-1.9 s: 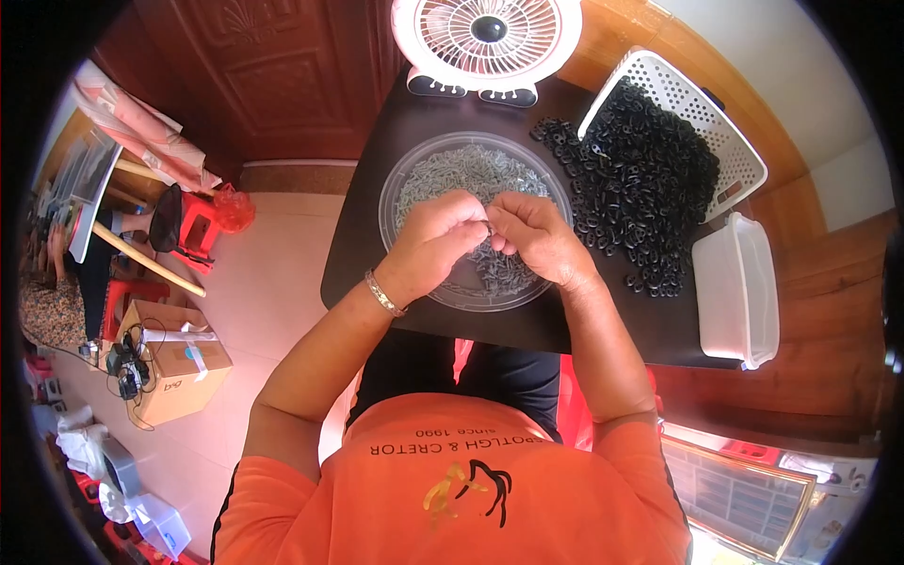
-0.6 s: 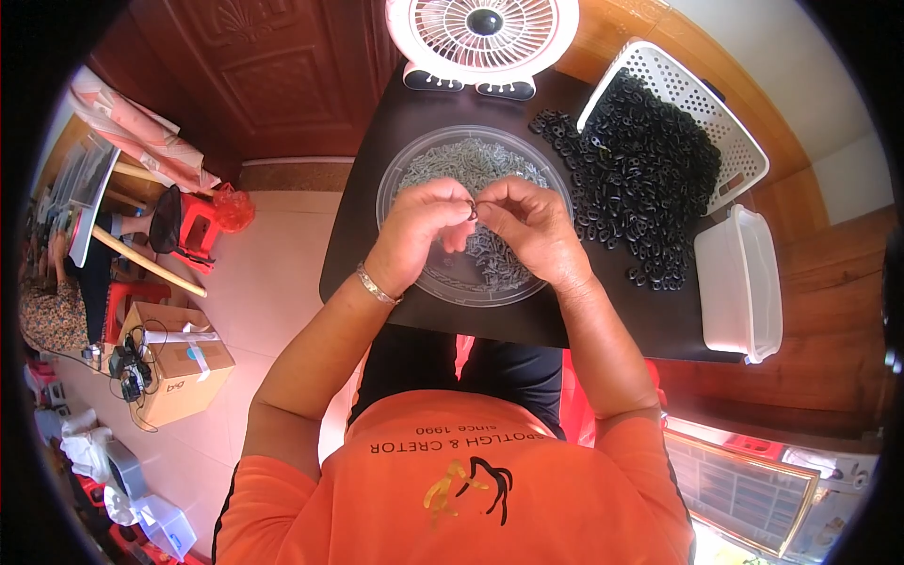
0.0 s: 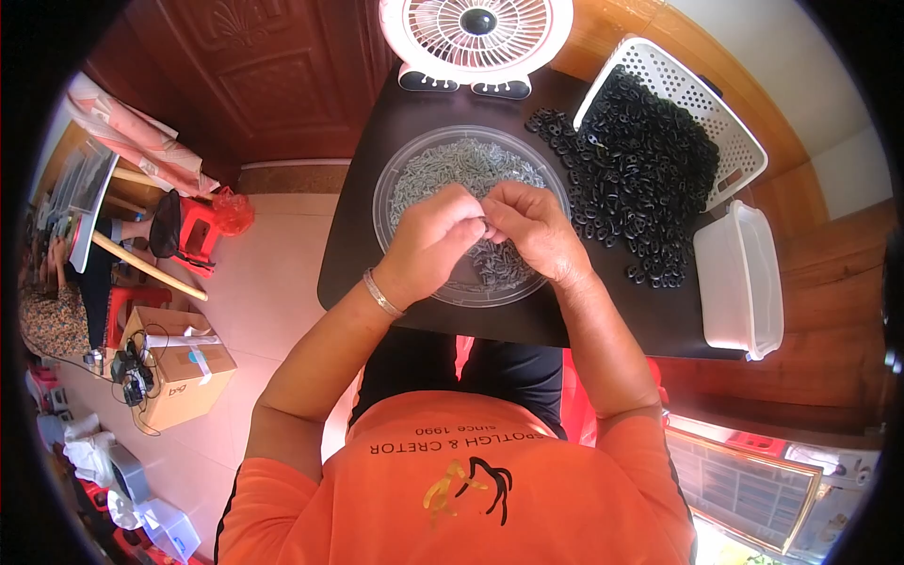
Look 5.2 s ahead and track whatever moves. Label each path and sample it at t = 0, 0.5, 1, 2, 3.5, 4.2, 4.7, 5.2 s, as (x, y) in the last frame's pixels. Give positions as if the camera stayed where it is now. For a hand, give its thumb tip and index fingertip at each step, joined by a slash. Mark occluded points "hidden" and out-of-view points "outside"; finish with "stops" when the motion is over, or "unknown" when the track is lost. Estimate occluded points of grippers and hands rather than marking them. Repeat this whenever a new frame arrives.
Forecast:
black plastic clip half: (484, 222) (464, 207) (464, 199) (463, 203) (484, 261) (460, 261) (450, 262) (461, 266)
black plastic clip half: hidden hidden hidden hidden (495, 241) (466, 247) (462, 255) (464, 258)
left hand: (480, 227)/(479, 225) (460, 200)/(463, 214) (461, 204)/(461, 215) (460, 205)/(459, 216) (473, 251)/(480, 264) (442, 254)/(454, 265) (437, 254)/(450, 268) (448, 259)/(457, 271)
right hand: (484, 207)/(483, 220) (499, 193)/(495, 201) (483, 204)/(481, 204) (516, 198)/(511, 199) (507, 249)/(504, 228) (479, 251)/(473, 237) (465, 268)/(458, 254) (472, 264)/(459, 253)

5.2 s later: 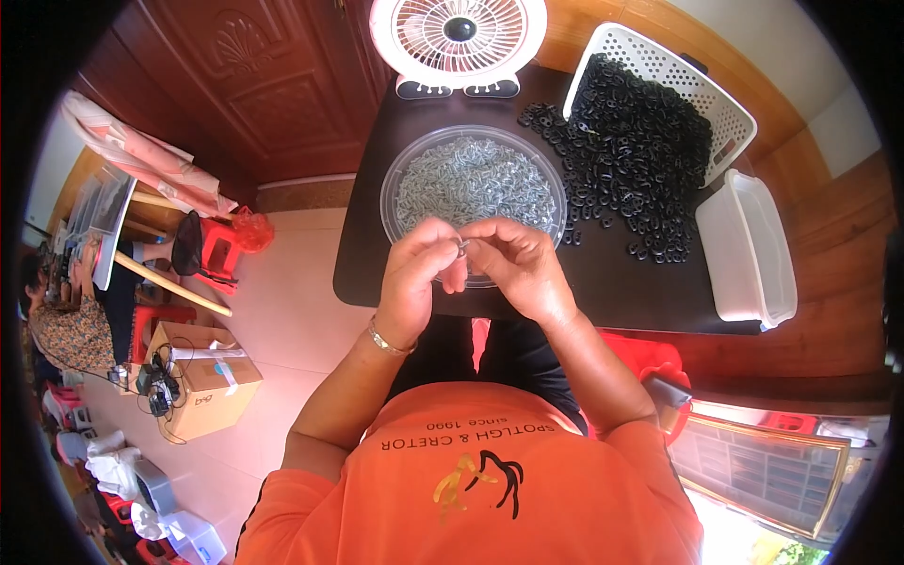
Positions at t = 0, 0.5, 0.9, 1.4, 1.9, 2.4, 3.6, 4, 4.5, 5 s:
black plastic clip half: (459, 247) (459, 239) (457, 239) (456, 232) (463, 231) (464, 231) (470, 240) (468, 251) (472, 263) hidden
black plastic clip half: (463, 242) (466, 227) (469, 228) (463, 231) (468, 229) (470, 230) (474, 239) (472, 249) (477, 262) hidden
left hand: (446, 241)/(457, 253) (448, 239)/(454, 252) (447, 239)/(451, 254) (452, 240)/(456, 254) (456, 240)/(460, 252) (456, 237)/(462, 249) (454, 236)/(468, 251) (450, 246)/(465, 264) (454, 253)/(468, 270) (451, 243)/(473, 250)
right hand: (470, 246)/(458, 237) (478, 231)/(474, 218) (480, 236)/(476, 222) (467, 250)/(469, 227) (475, 243)/(475, 226) (475, 245)/(475, 226) (465, 260)/(470, 227) (461, 269)/(467, 240) (463, 272)/(470, 251) (771, 209)/(788, 201)

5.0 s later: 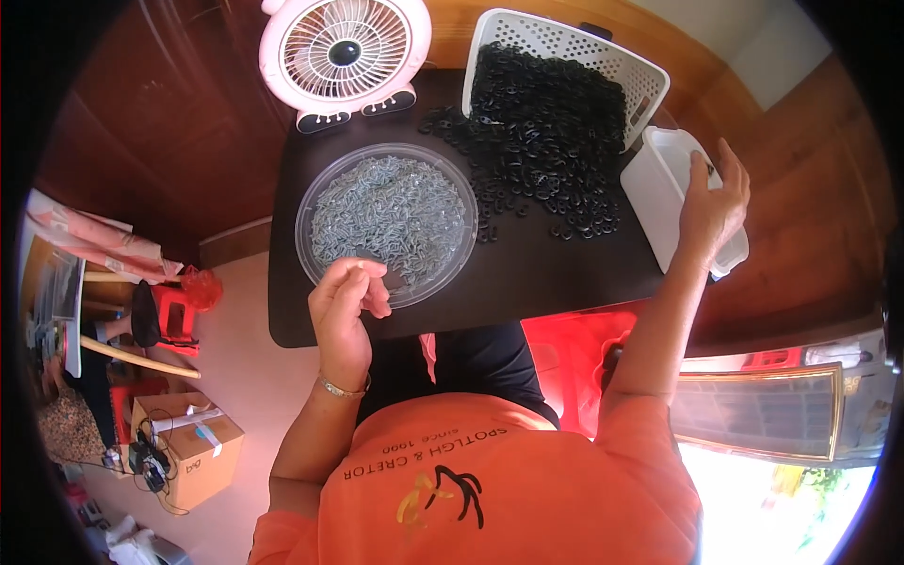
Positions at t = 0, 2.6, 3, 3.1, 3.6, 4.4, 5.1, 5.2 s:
black plastic clip half: hidden hidden (539, 181) (535, 179) (481, 185) (401, 277) (348, 304) (342, 302)
left hand: (359, 272)/(383, 273) (361, 274)/(382, 280) (362, 277)/(384, 280) (362, 277)/(384, 280) (372, 272)/(396, 276) (391, 290)/(399, 294) (343, 306)/(354, 315) (333, 305)/(343, 312)
right hand: (694, 156)/(711, 144) (561, 166)/(555, 163) (545, 185)/(538, 177) (540, 184)/(536, 177) (490, 190)/(489, 185) (410, 293)/(401, 271) (394, 262)/(385, 259) (374, 255)/(368, 252)

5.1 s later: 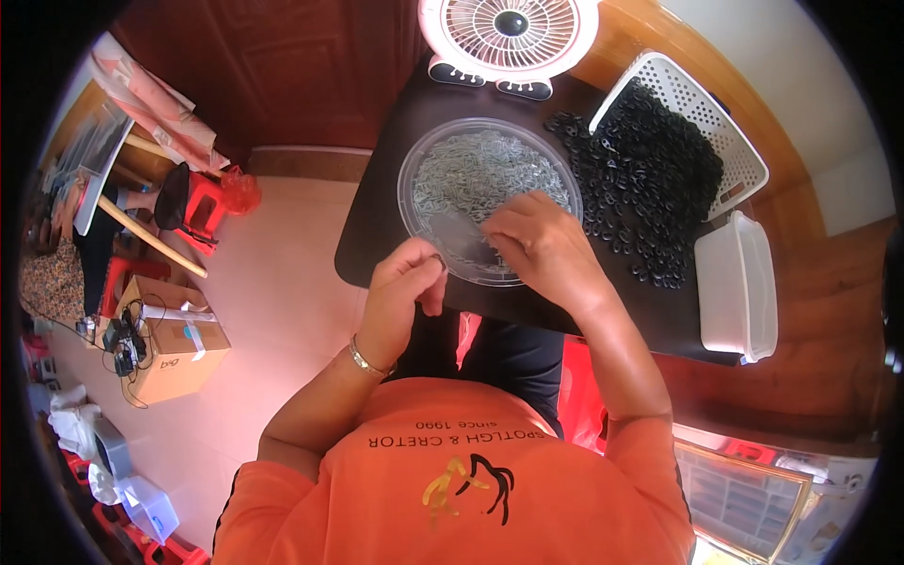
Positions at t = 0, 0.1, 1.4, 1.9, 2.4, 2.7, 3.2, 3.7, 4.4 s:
black plastic clip half: (441, 261) (436, 257) (438, 258) (444, 247) (478, 236) (483, 238) (490, 227) (476, 212) (485, 209)
small metal spring: hidden hidden hidden (491, 201) (485, 238) (488, 239) (483, 228) (480, 218) (487, 217)
left hand: (436, 261)/(440, 275) (426, 256)/(431, 268) (428, 255)/(436, 268) (436, 245)/(444, 256) (474, 236)/(476, 253) (477, 241)/(476, 257) (483, 234)/(484, 234) (472, 211)/(476, 224) (480, 213)/(482, 223)
right hand: (502, 239)/(496, 233) (480, 224)/(476, 219) (484, 234)/(484, 234) (501, 210)/(499, 205) (496, 228)/(489, 233) (497, 230)/(493, 241) (494, 204)/(494, 228) stops

